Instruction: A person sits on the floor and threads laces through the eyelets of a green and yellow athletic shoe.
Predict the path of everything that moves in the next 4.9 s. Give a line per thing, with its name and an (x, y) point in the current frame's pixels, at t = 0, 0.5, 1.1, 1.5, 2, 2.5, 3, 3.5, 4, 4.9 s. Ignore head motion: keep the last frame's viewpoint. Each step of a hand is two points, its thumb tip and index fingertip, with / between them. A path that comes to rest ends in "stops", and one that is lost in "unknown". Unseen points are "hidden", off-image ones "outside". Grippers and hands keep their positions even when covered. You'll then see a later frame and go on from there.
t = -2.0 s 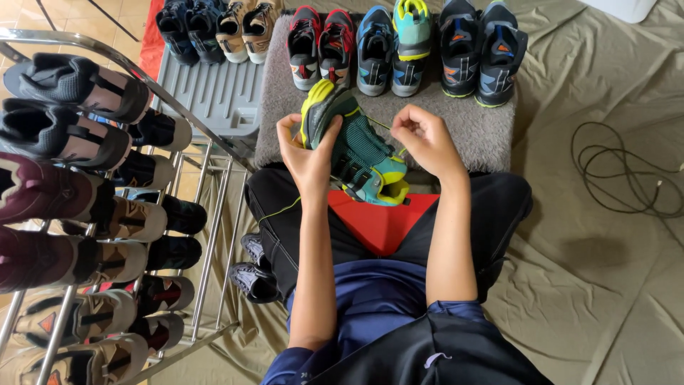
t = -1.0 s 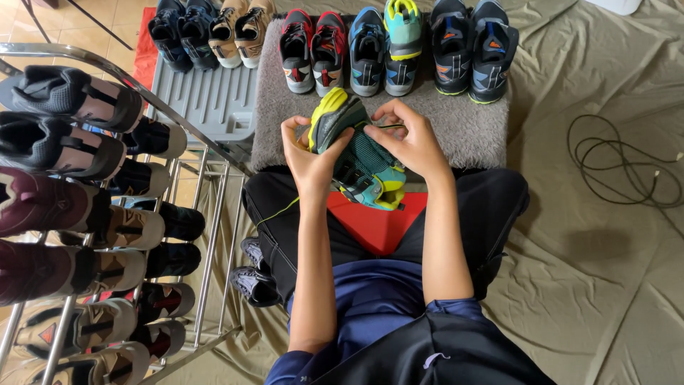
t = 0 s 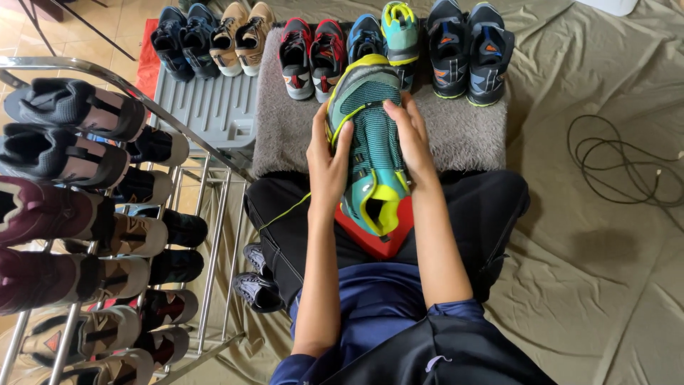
green and yellow athletic shoe: (370, 144) (383, 151) (384, 163) (380, 180) (372, 180) (368, 176) stops
neon yellow shoelace: (353, 112) (365, 113) (356, 141) (359, 156) (355, 159) (352, 163) (369, 142) (364, 135) (385, 142) (396, 136)
left hand: (351, 125)/(332, 101) (351, 121)/(345, 90) (341, 139)/(350, 143) (362, 164)/(355, 165) (350, 165)/(348, 174) (349, 153)/(353, 161) (327, 147)/(331, 152) (340, 145)/(348, 154) (363, 147)/(360, 149) (369, 149)/(364, 150)
right hand: (374, 99)/(381, 83) (378, 97)/(386, 79) (371, 116)/(387, 123) (369, 137)/(380, 151) (366, 146)/(386, 152) (358, 166)/(349, 153) (410, 144)/(416, 129) (389, 123)/(382, 129) (402, 125)/(398, 108) (369, 153)/(367, 145)

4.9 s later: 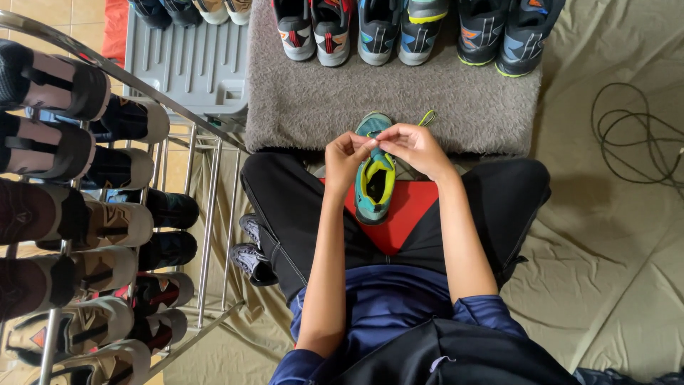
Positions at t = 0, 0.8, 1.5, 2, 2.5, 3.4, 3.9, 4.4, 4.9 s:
green and yellow athletic shoe: (375, 169) (387, 172) (391, 172) (392, 191) (388, 202) (384, 204) (379, 201) (382, 198) (390, 180)
neon yellow shoelace: (411, 127) (406, 134) (415, 150) (422, 173) (425, 187) (417, 186) (397, 186) (396, 175) (405, 165)
left hand: (379, 142)/(372, 142) (389, 152)/(369, 142) (398, 168)/(369, 129) (402, 187)/(374, 143) (401, 197)/(379, 153) (397, 198)/(373, 157) (393, 197)/(368, 154) (370, 168)/(373, 151) (360, 155)/(363, 135)
right hand: (379, 148)/(377, 137) (404, 138)/(399, 133) (423, 132)/(415, 127) (418, 147)/(411, 152) (430, 152)/(414, 166) (416, 156)/(407, 164) (396, 178)/(391, 182) (395, 172)/(396, 173) (419, 176)/(421, 181)

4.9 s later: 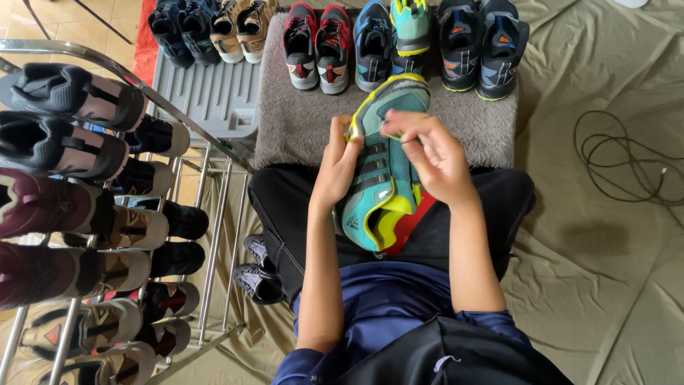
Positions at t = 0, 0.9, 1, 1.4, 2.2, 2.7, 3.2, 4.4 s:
green and yellow athletic shoe: (382, 164) (351, 120) (350, 118) (350, 121) (356, 118) (361, 129) (359, 148) (310, 153)
neon yellow shoelace: (389, 133) (350, 94) (350, 94) (358, 101) (354, 110) (353, 115) (368, 127) (405, 94)
left hand: (355, 139)/(358, 125) (322, 128)/(309, 114) (322, 129)/(307, 116) (321, 130)/(309, 119) (327, 129)/(314, 115) (322, 128)/(320, 116) (341, 125)/(331, 109) (290, 125)/(324, 120)
right hand: (400, 142)/(403, 146) (361, 122)/(362, 114) (360, 123)/(364, 119) (428, 99)/(421, 101) (366, 125)/(370, 114) (386, 126)/(396, 139) (392, 118)/(393, 124) (535, 104)/(543, 76)

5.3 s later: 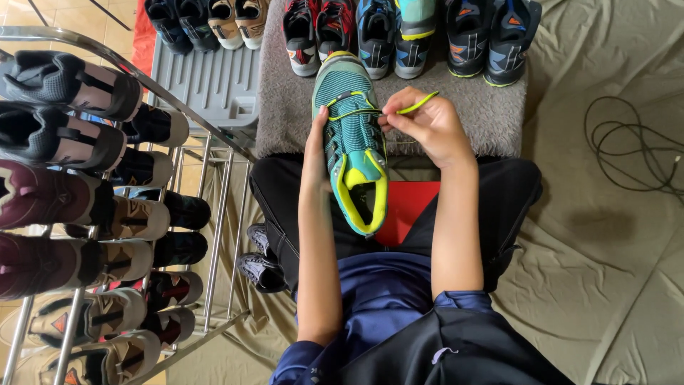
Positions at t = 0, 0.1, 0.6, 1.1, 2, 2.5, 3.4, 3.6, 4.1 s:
neon yellow shoelace: (369, 111) (370, 112) (370, 121) (369, 120) (366, 120) (365, 126) (363, 123) (363, 121) (358, 114)
left hand: (322, 101)/(341, 114) (327, 105)/(337, 111) (331, 111)/(329, 109) (336, 109)/(331, 104) (329, 112)/(325, 106) (329, 115)/(329, 109) (330, 112)/(329, 110) (331, 110)/(327, 107) (318, 111)/(335, 112)
right hand: (387, 116)/(390, 113) (386, 110)/(388, 101) (385, 119)/(393, 108) (382, 118)/(390, 112) (378, 113)/(385, 103) (374, 122)/(379, 113) (376, 139)/(373, 130) (371, 133)/(369, 127) (370, 131)/(373, 130)

